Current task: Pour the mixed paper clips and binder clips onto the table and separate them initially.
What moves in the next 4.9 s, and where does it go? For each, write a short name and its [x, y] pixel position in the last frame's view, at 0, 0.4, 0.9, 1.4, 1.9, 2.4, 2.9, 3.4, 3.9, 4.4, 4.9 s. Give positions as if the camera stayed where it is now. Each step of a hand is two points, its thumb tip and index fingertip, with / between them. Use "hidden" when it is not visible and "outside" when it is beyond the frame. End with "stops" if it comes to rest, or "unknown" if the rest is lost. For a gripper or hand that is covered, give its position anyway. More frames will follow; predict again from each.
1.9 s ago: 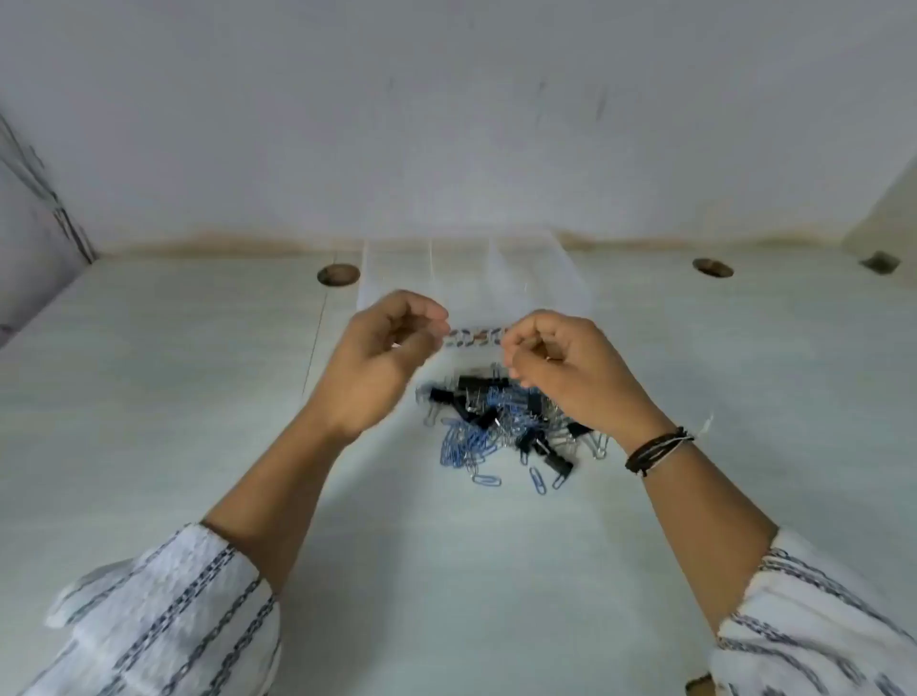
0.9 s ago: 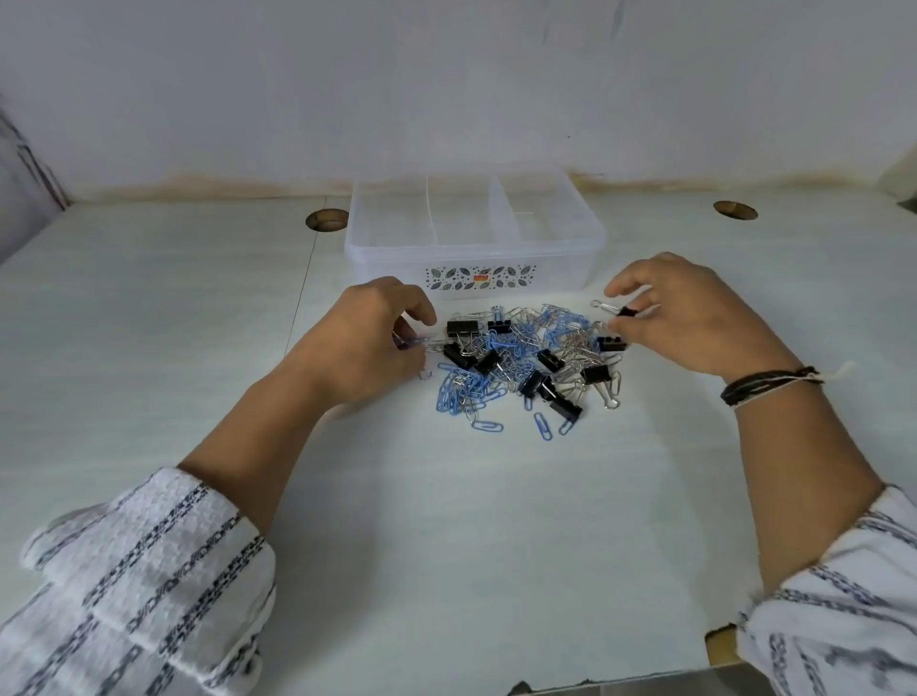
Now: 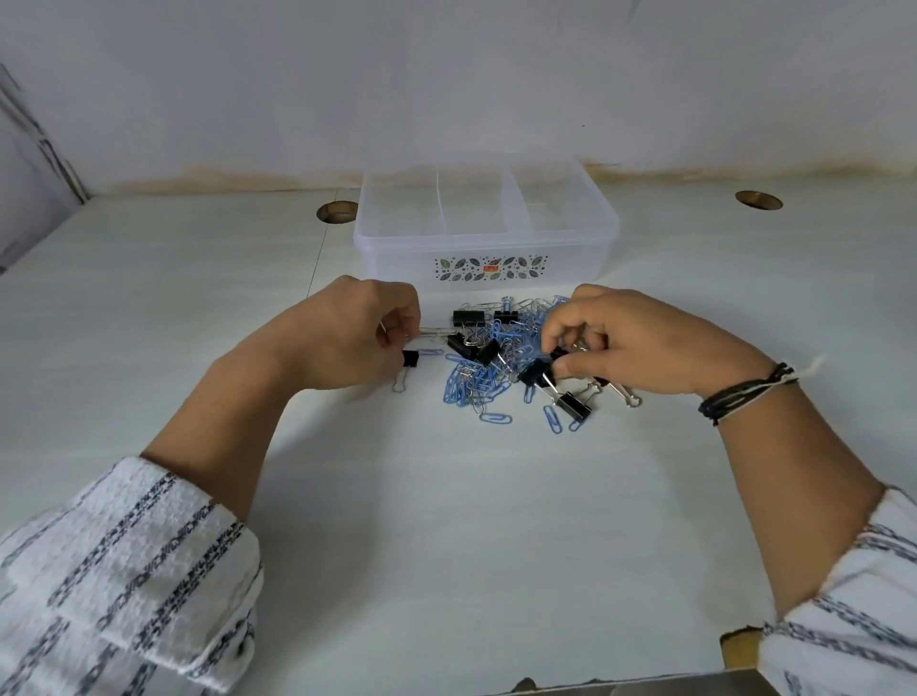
black binder clip: [573, 405] [573, 405] [573, 405] [573, 405] [573, 405] [573, 405] [573, 405] [573, 405] [565, 409] [630, 317] hidden
black binder clip: [602, 380] [602, 380] [602, 380] [602, 380] [602, 380] [602, 380] [633, 349] [666, 316] hidden hidden hidden
black binder clip: [468, 317] [468, 317] [468, 317] [473, 323] [454, 337] [420, 314] hidden hidden hidden hidden hidden
black binder clip: [461, 346] [461, 346] [461, 346] [461, 346] [461, 346] [461, 346] [450, 352] [429, 342] [408, 331] [438, 306] [485, 307]
black binder clip: [559, 354] [565, 353] [570, 357] [632, 326] [626, 317] [643, 320] hidden hidden hidden hidden hidden
left hand: [393, 353]/[410, 340] [414, 358]/[415, 338] [419, 319]/[425, 295] [456, 323]/[483, 311] [436, 337]/[470, 315] [424, 335]/[427, 326] [489, 369]/[446, 341] [470, 352]/[456, 355] [408, 325]/[378, 305] [434, 321]/[447, 300] [486, 321]/[473, 295]
right hand: [556, 369]/[547, 357] [578, 350]/[556, 336] [567, 365]/[560, 353] [637, 319]/[644, 308] [612, 335]/[612, 323] [653, 305]/[662, 279] [573, 399]/[621, 383] [638, 329]/[668, 315] [573, 428]/[559, 398] [627, 342]/[637, 319] [510, 319]/[508, 290]

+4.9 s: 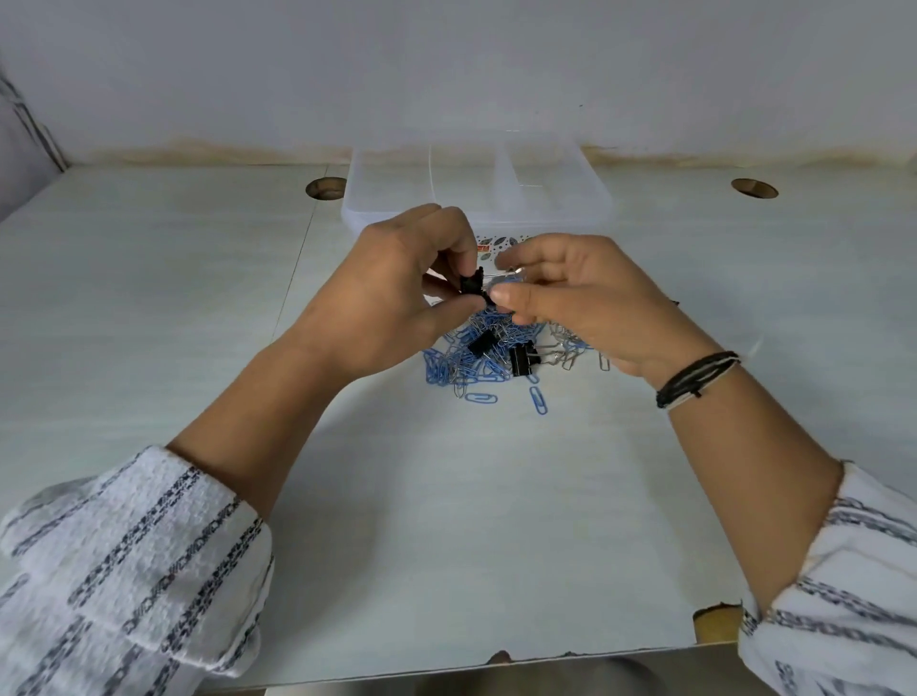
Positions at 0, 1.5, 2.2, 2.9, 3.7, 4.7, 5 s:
black binder clip: [495, 297] [495, 297] [495, 297] [495, 297] [493, 288] [382, 301] [382, 301]
black binder clip: [483, 343] [486, 340] [449, 312] hidden hidden hidden hidden
black binder clip: [523, 359] [532, 347] [530, 351] [558, 319] [609, 312] hidden hidden
left hand: [474, 299]/[461, 271] [487, 348]/[489, 318] [451, 329]/[458, 313] [409, 298]/[423, 278] [508, 296]/[504, 272] [373, 275]/[389, 264] [519, 316]/[517, 270]
right hand: [499, 297]/[498, 269] [542, 350]/[550, 339] [535, 368]/[527, 338] [564, 343]/[559, 313] [582, 276]/[585, 243] [563, 289]/[558, 268] [563, 288]/[548, 259]

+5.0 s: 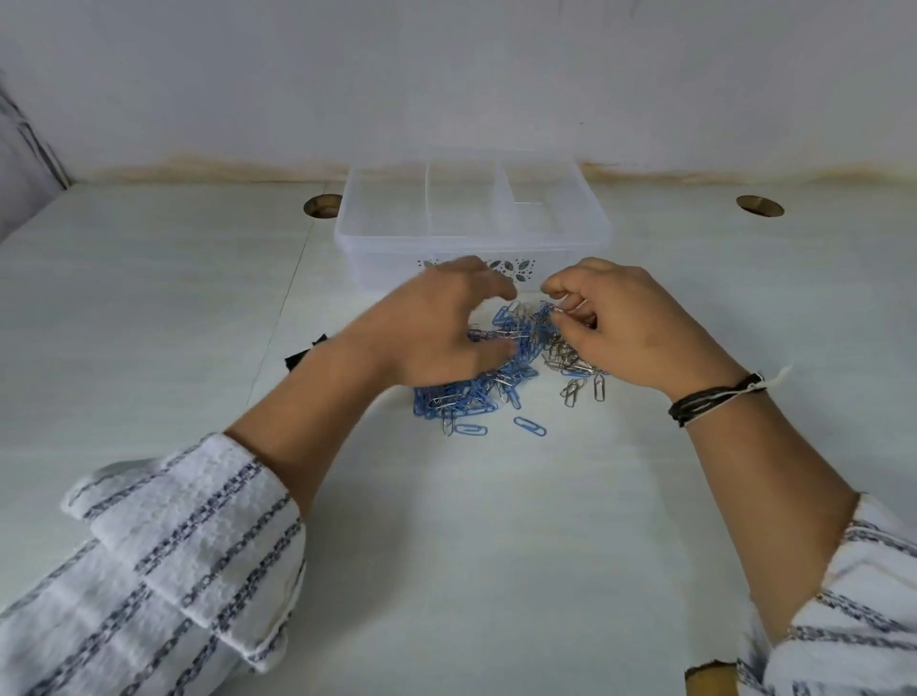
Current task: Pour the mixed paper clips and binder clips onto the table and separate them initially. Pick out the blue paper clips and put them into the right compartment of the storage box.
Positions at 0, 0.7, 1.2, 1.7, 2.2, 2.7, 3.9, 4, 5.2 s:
bunch of blue and silver paper clips: [526, 321] [514, 328] [548, 231] [543, 223] [543, 223] [543, 223] [543, 223] [543, 223] hidden
bunch of blue paper clips: hidden hidden hidden hidden hidden hidden [481, 333] [480, 337] [559, 163]
left hand: [510, 345]/[510, 296] [494, 317]/[513, 322] [526, 216]/[534, 217] [550, 178]/[550, 137] [525, 371]/[504, 317] [486, 322]/[489, 309] [455, 387]/[445, 307] [454, 397]/[451, 316] [569, 177]/[558, 156]
right hand: [558, 314]/[543, 284] [539, 329]/[529, 324] [566, 233]/[554, 228] [595, 142]/[580, 146] [532, 333]/[544, 316] [529, 312]/[512, 314] [489, 368]/[495, 329] [488, 366]/[490, 332] [572, 188]/[565, 189]

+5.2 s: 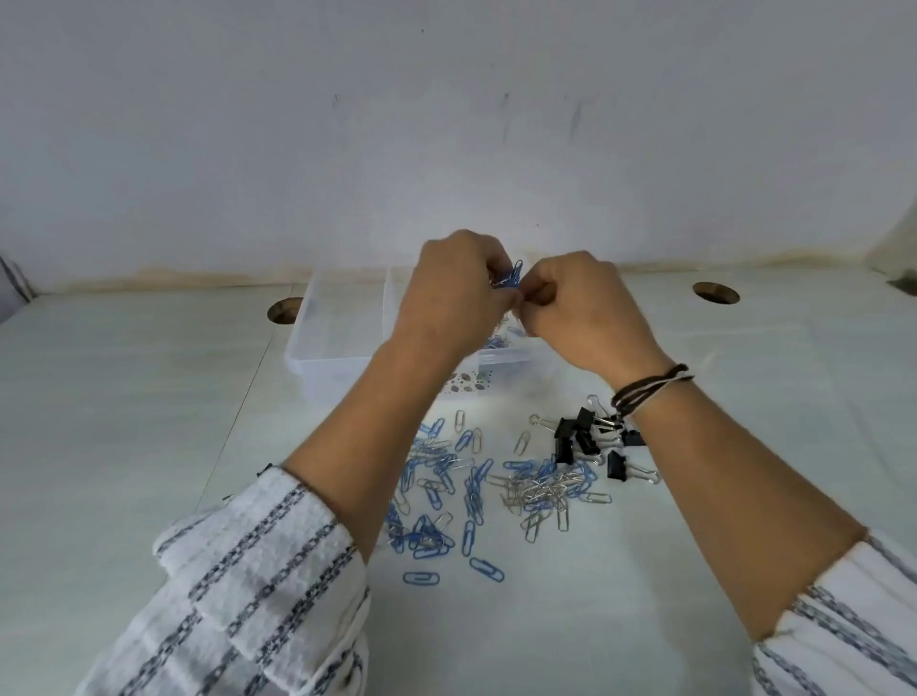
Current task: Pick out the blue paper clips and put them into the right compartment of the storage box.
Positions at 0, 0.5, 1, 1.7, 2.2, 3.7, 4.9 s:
bunch of blue paper clips: [510, 277] [504, 306] [498, 338] hidden hidden hidden hidden
bunch of blue and silver paper clips: hidden [445, 457] [439, 446] [508, 294] [497, 340] hidden hidden
bunch of silver paper clips: [542, 489] [542, 489] [542, 489] [542, 489] [542, 489] [513, 287] [503, 337]
bunch of blue and silver paper clips: hidden hidden hidden hidden hidden [472, 455] [457, 440]
left hand: [517, 296]/[506, 275] [443, 473]/[410, 412] [419, 462]/[414, 443] [479, 305]/[482, 306] [489, 396]/[485, 355] [512, 304]/[499, 301] [445, 461]/[439, 447]
right hand: [522, 304]/[515, 304] [480, 399]/[453, 393] [449, 451]/[435, 441] [531, 306]/[525, 300] [534, 364]/[506, 366] [528, 297]/[528, 297] [462, 474]/[468, 446]

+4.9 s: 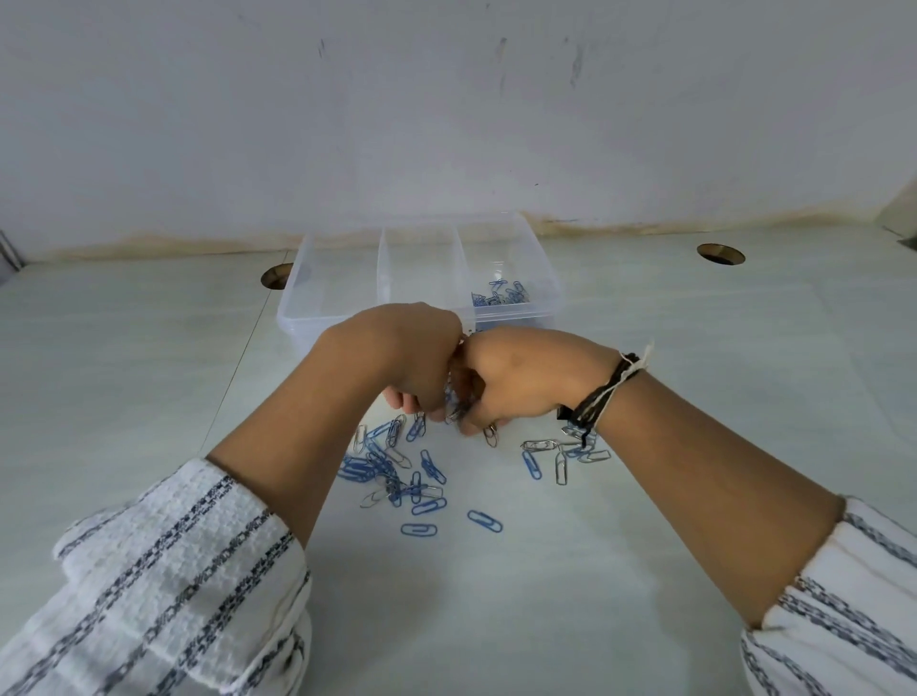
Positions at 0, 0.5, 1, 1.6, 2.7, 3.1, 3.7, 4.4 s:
bunch of blue and silver paper clips: [454, 397] [479, 340] [499, 291] hidden hidden hidden hidden hidden
bunch of blue and silver paper clips: hidden [394, 465] [394, 465] [415, 452] [447, 346] [509, 253] [501, 299] [501, 299]
bunch of blue and silver paper clips: hidden hidden hidden hidden [422, 441] [422, 441] [422, 441] [382, 465]
left hand: [442, 419]/[435, 405] [448, 352]/[443, 355] [482, 263]/[476, 256] [404, 470]/[402, 412] [417, 363]/[421, 355] [500, 253]/[495, 236] [366, 479]/[364, 413] [325, 377]/[340, 370]
right hand: [459, 431]/[465, 405] [503, 356]/[499, 352] [537, 257]/[510, 257] [434, 474]/[463, 418] [478, 358]/[472, 349] [516, 257]/[527, 260] [438, 415]/[380, 390] [397, 455]/[334, 431]

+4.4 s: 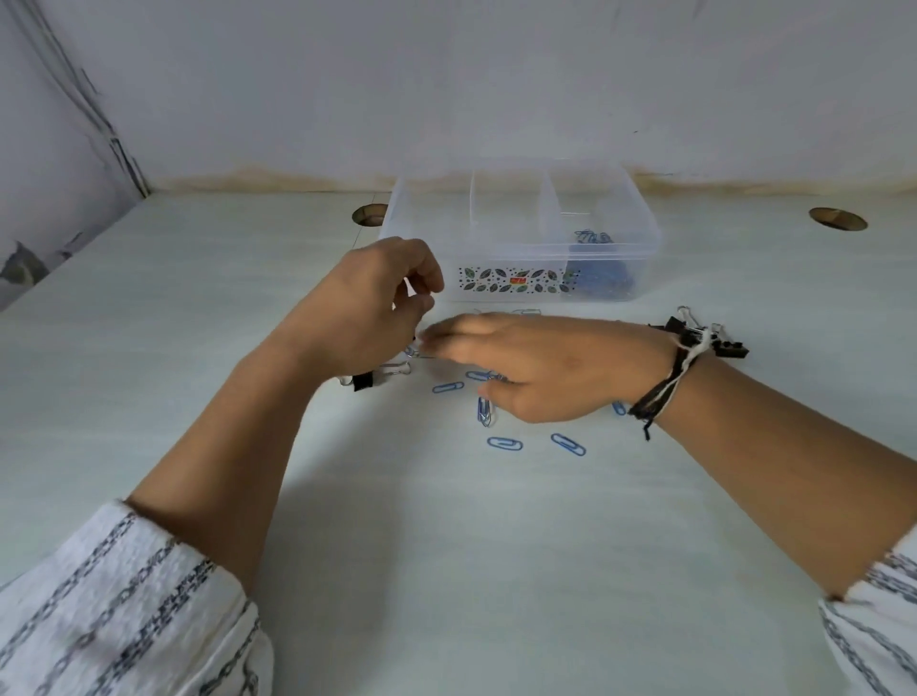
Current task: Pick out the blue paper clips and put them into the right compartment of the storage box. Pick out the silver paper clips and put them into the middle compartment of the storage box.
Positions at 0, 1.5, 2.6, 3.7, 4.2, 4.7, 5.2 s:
bunch of blue and silver paper clips: [480, 375] [516, 356] [592, 231] hidden hidden hidden hidden
bunch of blue and silver paper clips: hidden hidden [564, 376] [569, 388] [562, 386] [549, 383] [542, 380]
left hand: [423, 297]/[439, 290] [491, 350]/[505, 350] [528, 316]/[528, 279] [563, 427]/[555, 339] [546, 412]/[549, 330] [536, 397]/[533, 332] [514, 396]/[514, 347]
right hand: [486, 376]/[427, 349] [539, 359]/[532, 352] [647, 249]/[620, 275] [607, 415]/[625, 358] [632, 367]/[634, 337] [655, 327]/[660, 325] [609, 385]/[636, 369]

